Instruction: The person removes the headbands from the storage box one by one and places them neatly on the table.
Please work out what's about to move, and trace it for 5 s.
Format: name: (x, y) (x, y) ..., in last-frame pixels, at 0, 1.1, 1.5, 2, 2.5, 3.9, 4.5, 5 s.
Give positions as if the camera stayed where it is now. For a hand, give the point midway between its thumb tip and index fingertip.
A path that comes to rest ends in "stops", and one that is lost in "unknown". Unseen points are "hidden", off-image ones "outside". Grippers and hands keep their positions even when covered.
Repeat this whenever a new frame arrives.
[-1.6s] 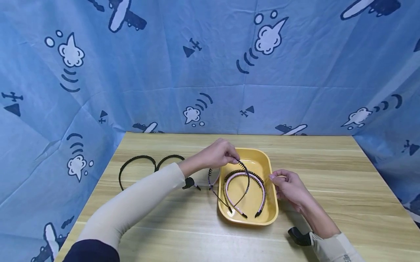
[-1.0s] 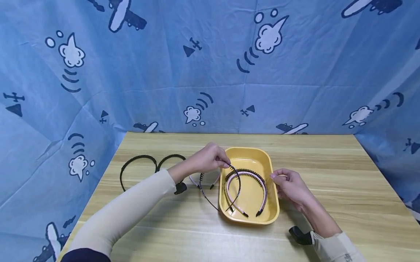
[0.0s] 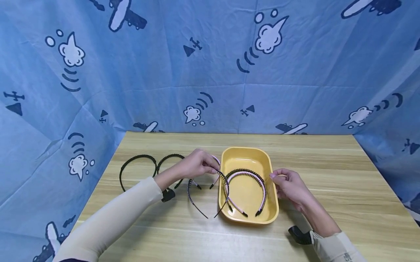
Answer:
black toothed headband: (209, 191) (198, 208) (199, 214) (200, 216) stops
left hand: (225, 171) (215, 188) (216, 193) stops

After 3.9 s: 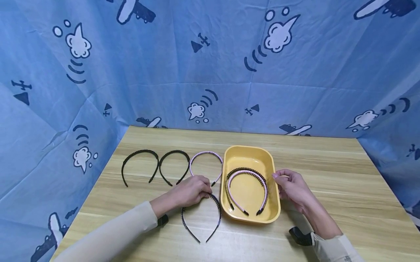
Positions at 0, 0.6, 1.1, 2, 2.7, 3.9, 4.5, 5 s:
left hand: (218, 195) (218, 195) (219, 193) (228, 182) (245, 173) (264, 173) stops

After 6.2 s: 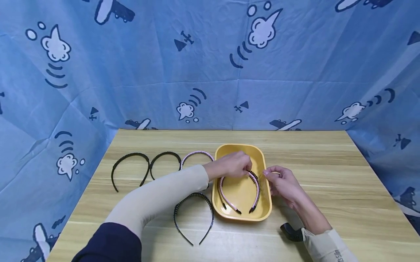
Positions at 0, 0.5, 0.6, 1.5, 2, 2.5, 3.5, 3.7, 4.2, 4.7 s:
pink toothed headband: (239, 191) (239, 191) (239, 191) (239, 193) (238, 193) (239, 194) (239, 189) (238, 187) (237, 185) (231, 184)
left hand: (253, 175) (252, 176) (251, 175) (252, 179) (250, 177) (255, 178) (258, 169) (258, 167) (257, 164) (251, 163)

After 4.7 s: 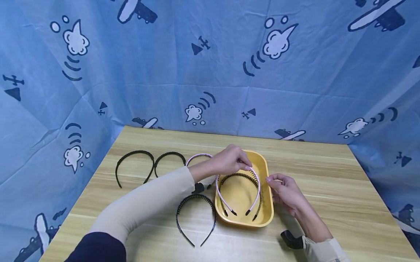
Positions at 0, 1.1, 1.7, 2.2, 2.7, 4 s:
pink toothed headband: (238, 188) (214, 189) (205, 190) (197, 191) (188, 193) (164, 203)
left hand: (258, 168) (234, 168) (226, 169) (218, 171) (210, 173) (186, 183)

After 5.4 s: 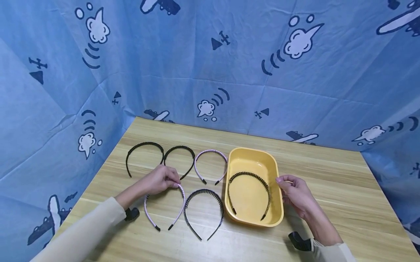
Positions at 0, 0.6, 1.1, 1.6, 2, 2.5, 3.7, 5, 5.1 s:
left hand: (187, 186) (187, 187) (187, 187) (188, 187) (192, 181) (200, 175) (239, 169) (264, 172) (265, 172)

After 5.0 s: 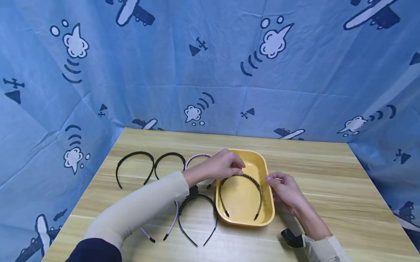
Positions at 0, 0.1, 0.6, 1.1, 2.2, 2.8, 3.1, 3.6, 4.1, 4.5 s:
left hand: (251, 171) (252, 171) (258, 173) (259, 176) (256, 180) (256, 179) (257, 177) (259, 175) (261, 170) (262, 171)

